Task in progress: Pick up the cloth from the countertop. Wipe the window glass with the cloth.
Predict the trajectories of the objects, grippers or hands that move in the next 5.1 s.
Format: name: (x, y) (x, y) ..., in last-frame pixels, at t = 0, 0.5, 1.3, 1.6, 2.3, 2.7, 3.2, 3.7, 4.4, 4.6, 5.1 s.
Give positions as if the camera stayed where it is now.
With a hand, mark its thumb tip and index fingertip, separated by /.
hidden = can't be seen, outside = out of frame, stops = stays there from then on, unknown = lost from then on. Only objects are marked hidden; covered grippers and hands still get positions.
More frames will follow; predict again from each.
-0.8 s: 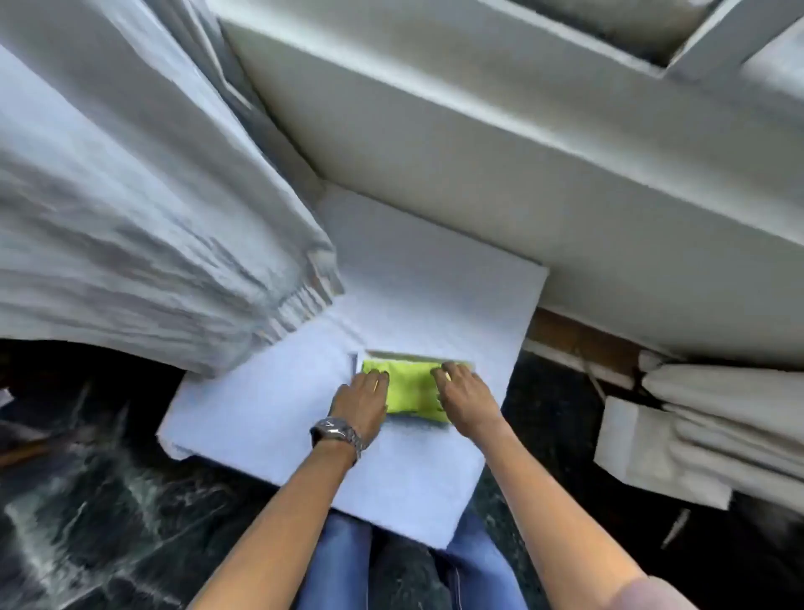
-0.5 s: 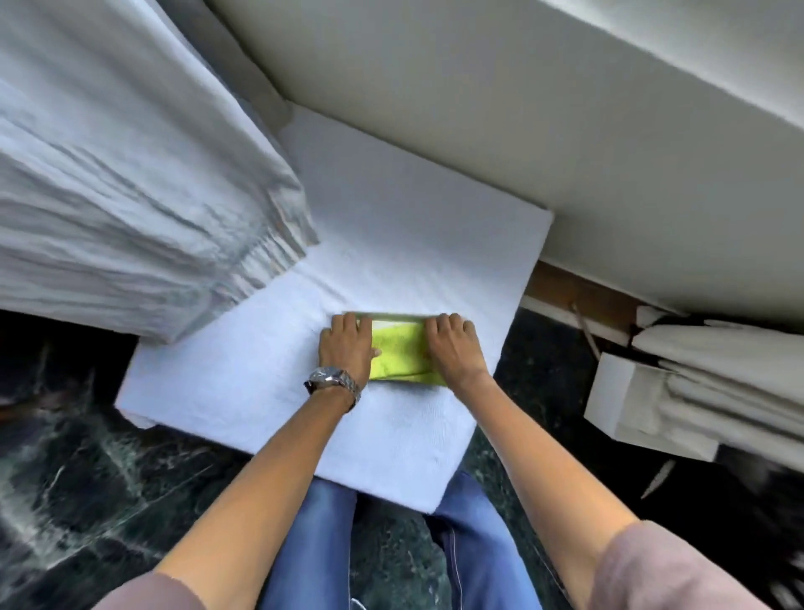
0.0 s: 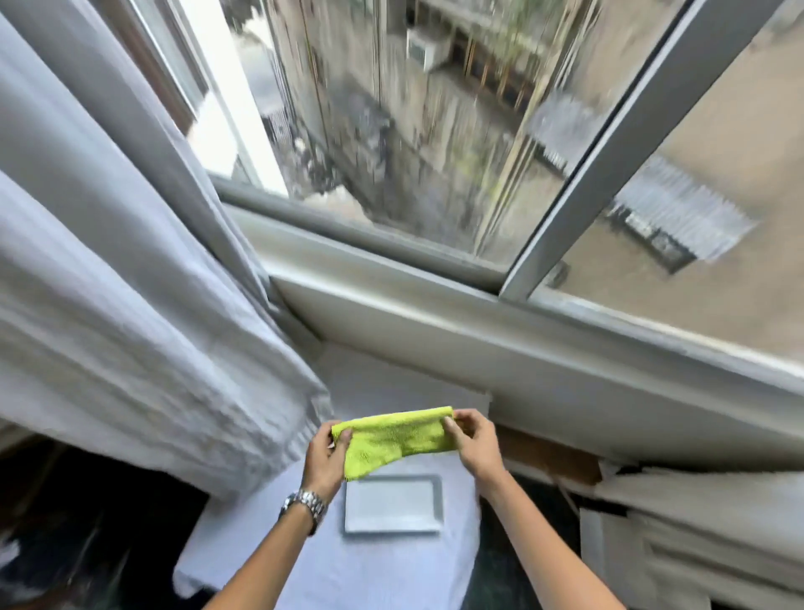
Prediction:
yellow-green folded cloth: (396, 438) outside hidden hidden hidden hidden hidden hidden outside outside hidden
left hand: (348, 434)/(349, 434) outside unknown

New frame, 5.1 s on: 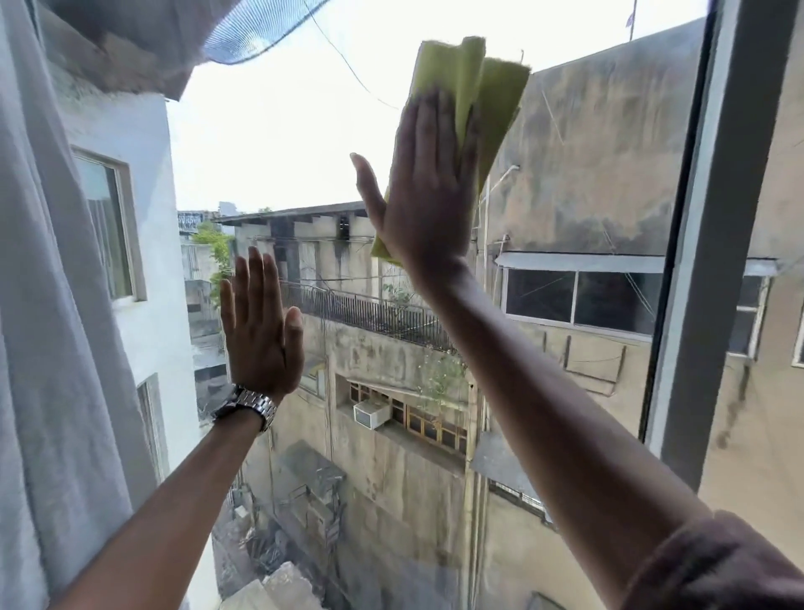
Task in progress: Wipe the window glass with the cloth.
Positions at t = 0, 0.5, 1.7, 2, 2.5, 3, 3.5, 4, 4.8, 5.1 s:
yellow-green folded cloth: (450, 148) (518, 428) (428, 308) (551, 324) (410, 148) (519, 409) (408, 162) (448, 387) (458, 370) outside
left hand: (288, 306)/(262, 257) (284, 308)/(264, 259) (277, 306)/(255, 259) (279, 307)/(257, 260) (280, 308)/(261, 260) (280, 309)/(261, 262) (278, 308)/(260, 262) (279, 309)/(260, 263) (444, 417)/(433, 410) outside
right hand: (364, 152)/(431, 107) (475, 434)/(491, 387) (372, 341)/(408, 291) (481, 333)/(553, 283) (346, 145)/(402, 99) (465, 421)/(500, 371) (305, 187)/(395, 129) (408, 398)/(430, 348) (459, 334)/(482, 289) outside

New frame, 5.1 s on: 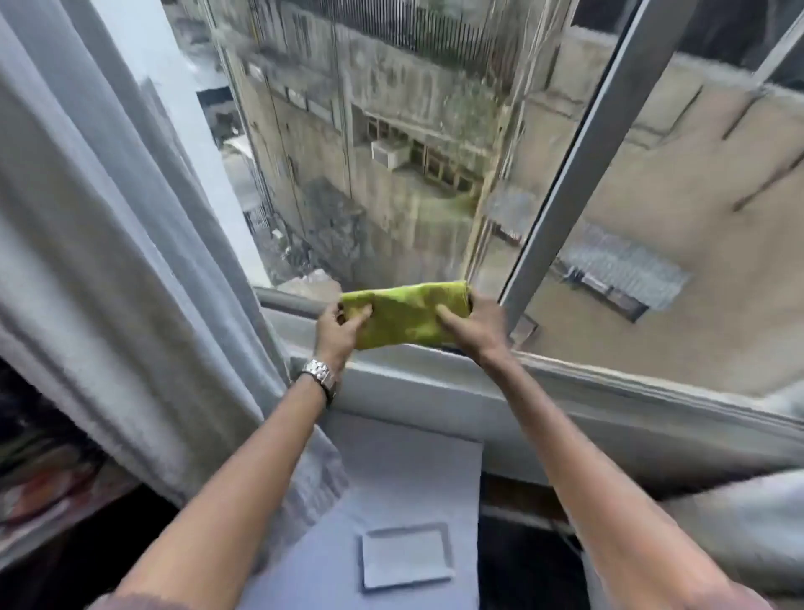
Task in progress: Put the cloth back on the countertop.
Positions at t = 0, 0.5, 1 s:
yellow-green folded cloth: (404, 314) (406, 557) (411, 562)
left hand: (370, 317)/(369, 309) (374, 561)/(367, 549) (381, 578)/(383, 556)
right hand: (436, 311)/(443, 307) (447, 555)/(442, 539) (442, 578)/(439, 554)

